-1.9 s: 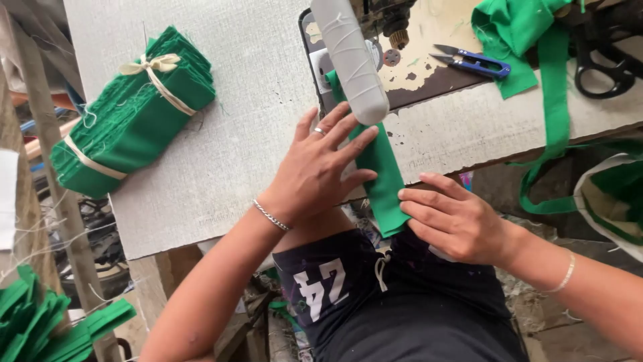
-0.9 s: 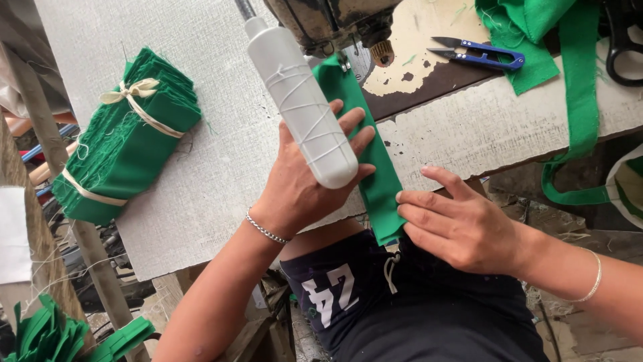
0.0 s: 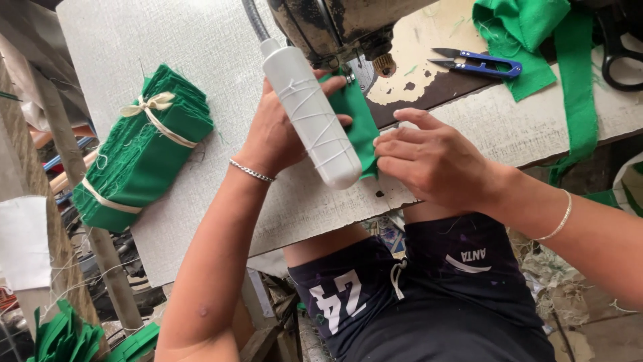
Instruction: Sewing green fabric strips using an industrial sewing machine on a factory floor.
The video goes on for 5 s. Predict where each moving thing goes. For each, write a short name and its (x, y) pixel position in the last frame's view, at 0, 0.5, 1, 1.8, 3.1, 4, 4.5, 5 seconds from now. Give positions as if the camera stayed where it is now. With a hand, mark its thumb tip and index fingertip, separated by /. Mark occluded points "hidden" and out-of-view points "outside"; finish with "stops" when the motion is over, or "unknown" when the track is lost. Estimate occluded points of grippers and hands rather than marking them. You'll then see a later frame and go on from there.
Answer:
green fabric strip with zipper: (357, 116) (351, 97) (378, 141) (319, 89) (297, 30) (289, 11) (285, 6) (297, 242)
left hand: (348, 124)/(341, 83) (363, 143)/(358, 117) (357, 148)/(355, 147) (359, 155)/(365, 147) (339, 103)/(349, 103) (326, 83)/(344, 74) (322, 68)/(332, 65) (313, 210)/(322, 217)
right hand: (383, 160)/(385, 167) (372, 129)/(377, 141) (386, 168)/(383, 143) (380, 182)/(399, 157) (378, 116)/(381, 109) unknown

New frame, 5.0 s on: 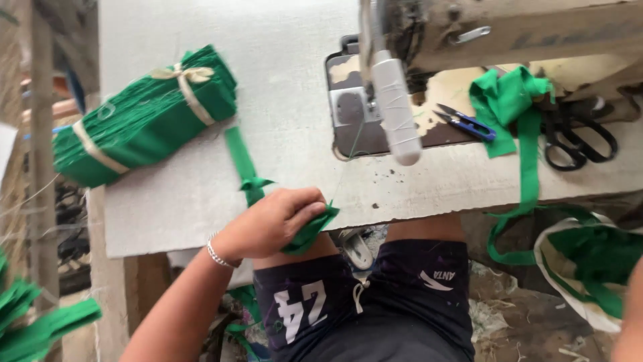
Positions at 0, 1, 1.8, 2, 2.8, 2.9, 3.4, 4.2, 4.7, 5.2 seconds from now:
green fabric strip with zipper: (296, 229) (324, 236) (334, 234) (347, 237) (358, 255) (351, 251) (357, 252) (363, 243) (374, 262) (367, 263)
blue thread snips: (467, 124) (364, 183) (443, 147) (461, 148) stops
left hand: (320, 202)/(324, 212) (316, 208)/(327, 211) (336, 220)/(326, 233) (357, 237)/(326, 253) (348, 242)/(346, 229) (354, 242)/(349, 227) (349, 236)/(351, 235) (357, 233)/(357, 228) (355, 246)/(354, 240) (352, 247)/(359, 249)
right hand: (576, 126)/(570, 129) (364, 193)/(363, 181) (420, 167)/(440, 139) (351, 275)/(379, 237) (371, 238)/(370, 202) (362, 243)/(361, 213) (362, 232)/(359, 230) (366, 235)/(360, 223) (370, 229)/(366, 218) (370, 242)/(361, 239)

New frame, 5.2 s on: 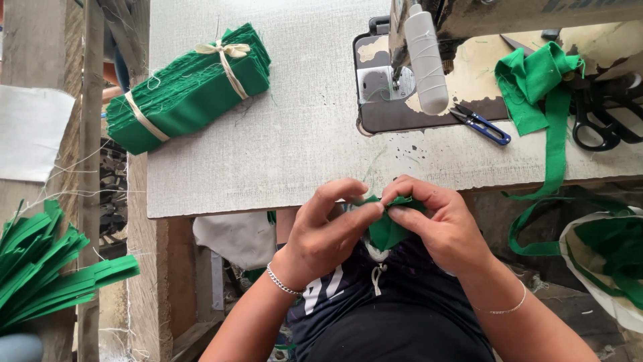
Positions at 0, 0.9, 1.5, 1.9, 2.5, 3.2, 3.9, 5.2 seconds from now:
green fabric strip with zipper: (388, 225) (396, 222) (395, 217) (388, 210) (255, 146) (302, 114) (306, 109) (308, 110)
left hand: (374, 207)/(381, 209) (389, 215)/(392, 209) (399, 216)/(397, 213) (378, 200)/(380, 201) (258, 144)/(249, 140) (385, 119)/(383, 119) (388, 116)/(380, 106) (382, 138)/(393, 117)
right hand: (391, 209)/(382, 206) (400, 212)/(396, 207) (407, 205)/(407, 206) (406, 200)/(406, 178) (338, 215)/(332, 194) (419, 111)/(434, 119) (389, 118)/(401, 110) (392, 141)/(399, 128)

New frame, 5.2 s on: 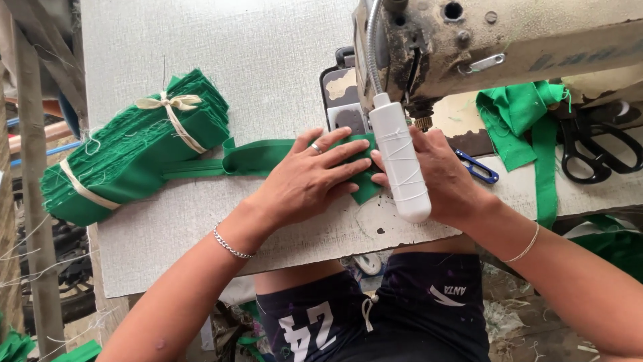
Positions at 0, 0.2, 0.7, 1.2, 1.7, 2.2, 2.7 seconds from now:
left hand: (359, 186)/(370, 161) (359, 175)/(369, 154) (362, 171)/(366, 152) (356, 144)/(363, 134) (368, 140)/(362, 136) (352, 145)/(360, 139) (365, 137)/(364, 130)
right hand: (371, 179)/(378, 163) (380, 170)/(387, 156) (375, 169)/(378, 151) (412, 153)/(398, 130) (389, 164)/(392, 163) (393, 153)/(400, 167) (392, 165)/(400, 170)

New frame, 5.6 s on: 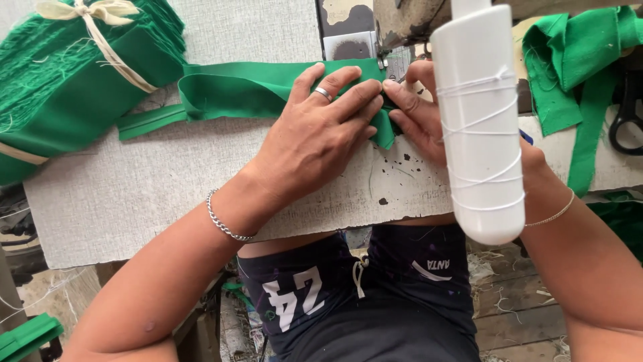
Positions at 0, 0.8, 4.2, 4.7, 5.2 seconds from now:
green fabric strip with zipper: (266, 90) (259, 89) (250, 74) stops
left hand: (372, 123)/(376, 98) (372, 126)/(376, 94) (375, 111)/(369, 67) stops
right hand: (460, 102)/(423, 62) (449, 97)/(431, 75) unknown

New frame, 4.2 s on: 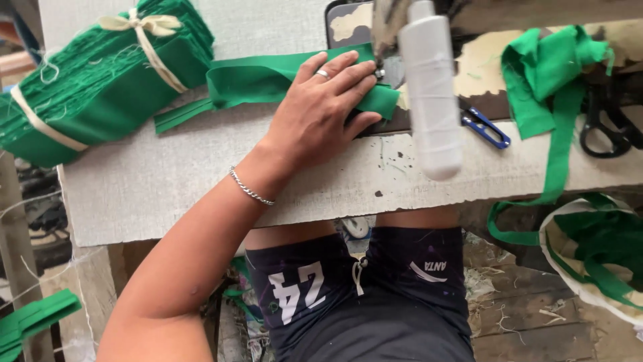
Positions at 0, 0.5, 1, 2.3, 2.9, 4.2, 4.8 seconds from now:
green fabric strip with zipper: (273, 80) (272, 80) (274, 79) (396, 178) (400, 172) (390, 177) (398, 153)
left hand: (380, 116)/(375, 78) (378, 116)/(373, 78) (376, 117)/(372, 78) (378, 169)/(382, 141) (371, 92)/(372, 100) (372, 213)/(386, 162) (375, 220)/(390, 145)

